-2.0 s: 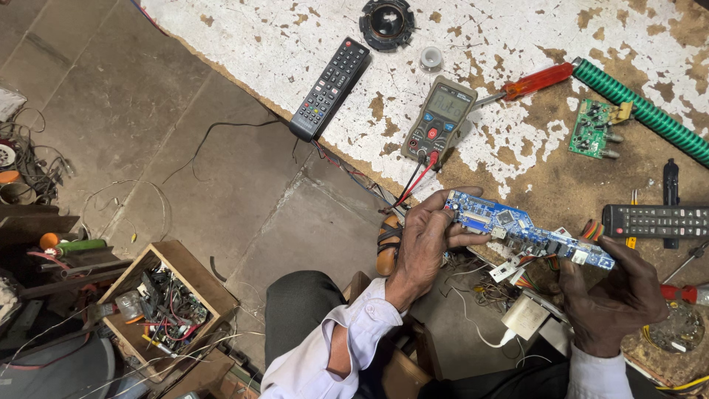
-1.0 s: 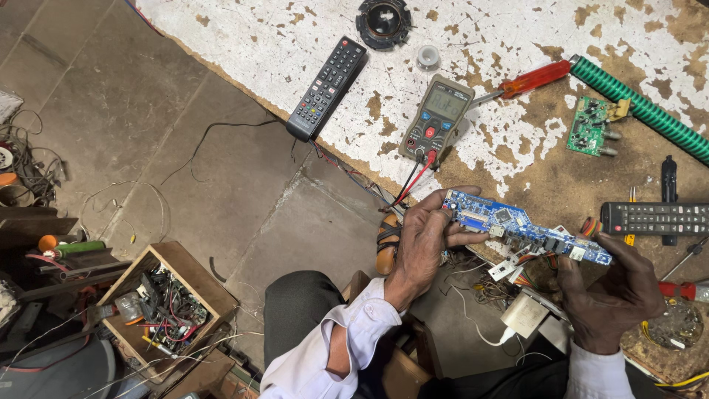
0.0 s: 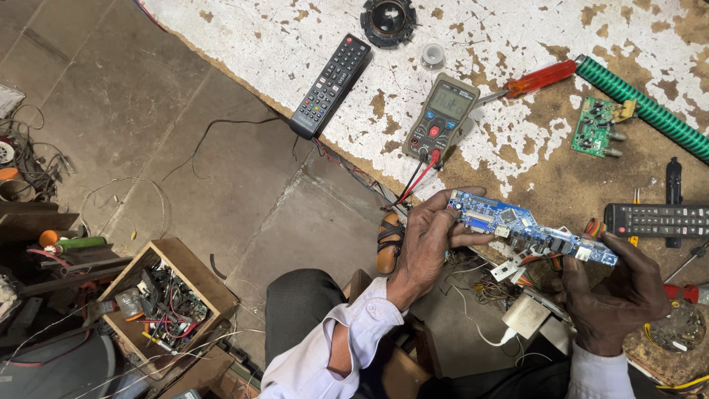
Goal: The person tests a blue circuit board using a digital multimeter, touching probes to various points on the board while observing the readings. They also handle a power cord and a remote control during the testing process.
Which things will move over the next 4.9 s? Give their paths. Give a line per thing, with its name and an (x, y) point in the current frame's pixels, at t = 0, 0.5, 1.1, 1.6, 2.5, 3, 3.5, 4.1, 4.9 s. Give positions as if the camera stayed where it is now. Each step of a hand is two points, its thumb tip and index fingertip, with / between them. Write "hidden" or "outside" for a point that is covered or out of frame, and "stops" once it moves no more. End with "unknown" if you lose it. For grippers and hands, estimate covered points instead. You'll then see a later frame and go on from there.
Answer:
left hand: (451, 206)/(482, 193) (453, 205)/(482, 192) (453, 207)/(482, 192) (457, 207)/(482, 193) (461, 208)/(484, 195) (462, 208)/(484, 195) (460, 207)/(483, 194) (461, 211)/(484, 196) (464, 214)/(486, 197)
right hand: (573, 253)/(606, 241) (573, 255)/(609, 241) (572, 248)/(606, 231) (572, 250)/(607, 228) (577, 249)/(607, 227) (578, 251)/(610, 229) (577, 250)/(615, 232) (579, 251)/(612, 228) (575, 246)/(609, 225)

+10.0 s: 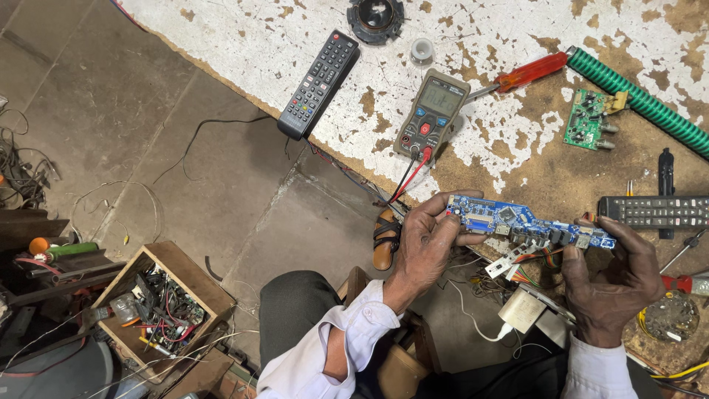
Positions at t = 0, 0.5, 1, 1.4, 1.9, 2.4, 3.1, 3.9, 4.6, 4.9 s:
left hand: (456, 215)/(478, 196) (454, 218)/(478, 195) (453, 220)/(477, 197) (454, 218)/(475, 196) (455, 216)/(477, 197) (453, 213)/(469, 194) stops

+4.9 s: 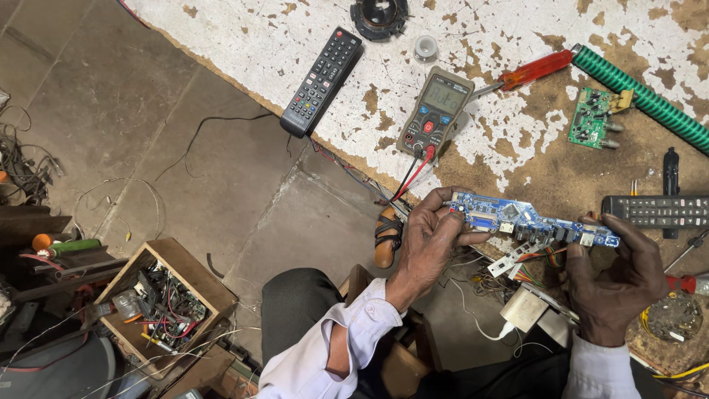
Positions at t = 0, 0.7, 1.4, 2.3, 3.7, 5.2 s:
right hand: (576, 243)/(608, 223) (576, 242)/(610, 219) (577, 242)/(612, 220) (576, 242)/(610, 219) (578, 249)/(612, 227) (586, 257)/(624, 237)

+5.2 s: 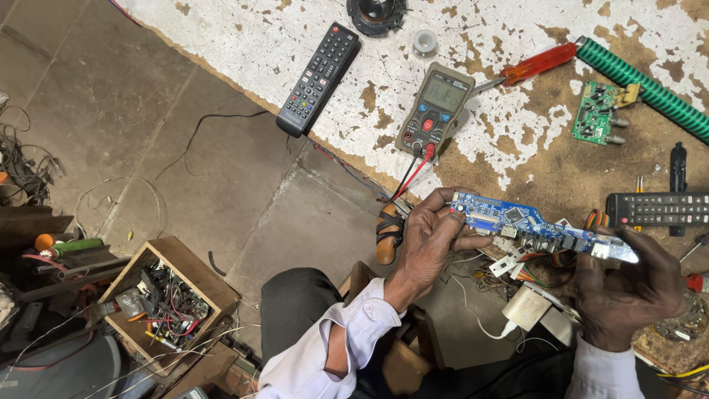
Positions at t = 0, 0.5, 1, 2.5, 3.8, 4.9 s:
blue circuit board: (542, 226) (540, 224) (536, 222) (521, 211) (510, 197) (518, 185)
left hand: (458, 216)/(471, 194) (458, 216)/(471, 193) (460, 218)/(470, 197) (470, 203)/(467, 187) (476, 196)/(473, 172) (487, 193)/(489, 152)
right hand: (589, 256)/(628, 235) (583, 248)/(624, 232) (578, 242)/(614, 225) (549, 230)/(583, 210) (540, 222)/(563, 200) (550, 223)/(571, 192)

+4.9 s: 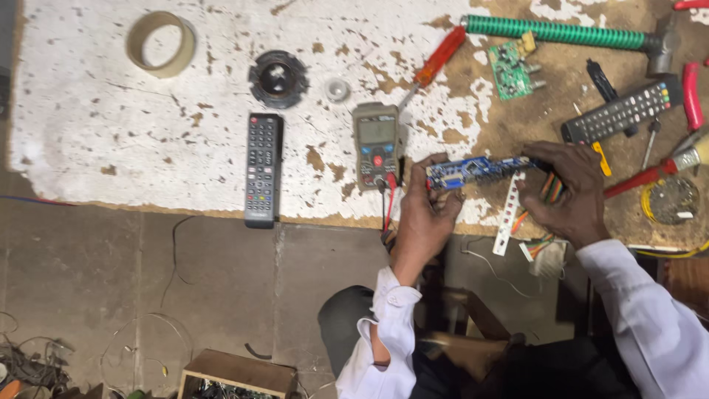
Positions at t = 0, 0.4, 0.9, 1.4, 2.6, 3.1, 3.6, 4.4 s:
blue circuit board: (482, 171) (486, 169) (486, 169) (480, 172) (470, 193) (460, 207) (438, 210) (430, 203)
left hand: (460, 192)/(443, 157) (457, 190)/(441, 153) (456, 188)/(435, 149) (451, 196)/(430, 160) (433, 231)/(402, 191) outside/(425, 386) outside (435, 224)/(419, 210)
right hand: (526, 188)/(528, 154) (524, 185)/(532, 153) (526, 186)/(534, 156) (519, 184)/(526, 157) (482, 211)/(457, 176) (470, 214)/(458, 195) (447, 210)/(442, 192) (444, 202)/(441, 183)

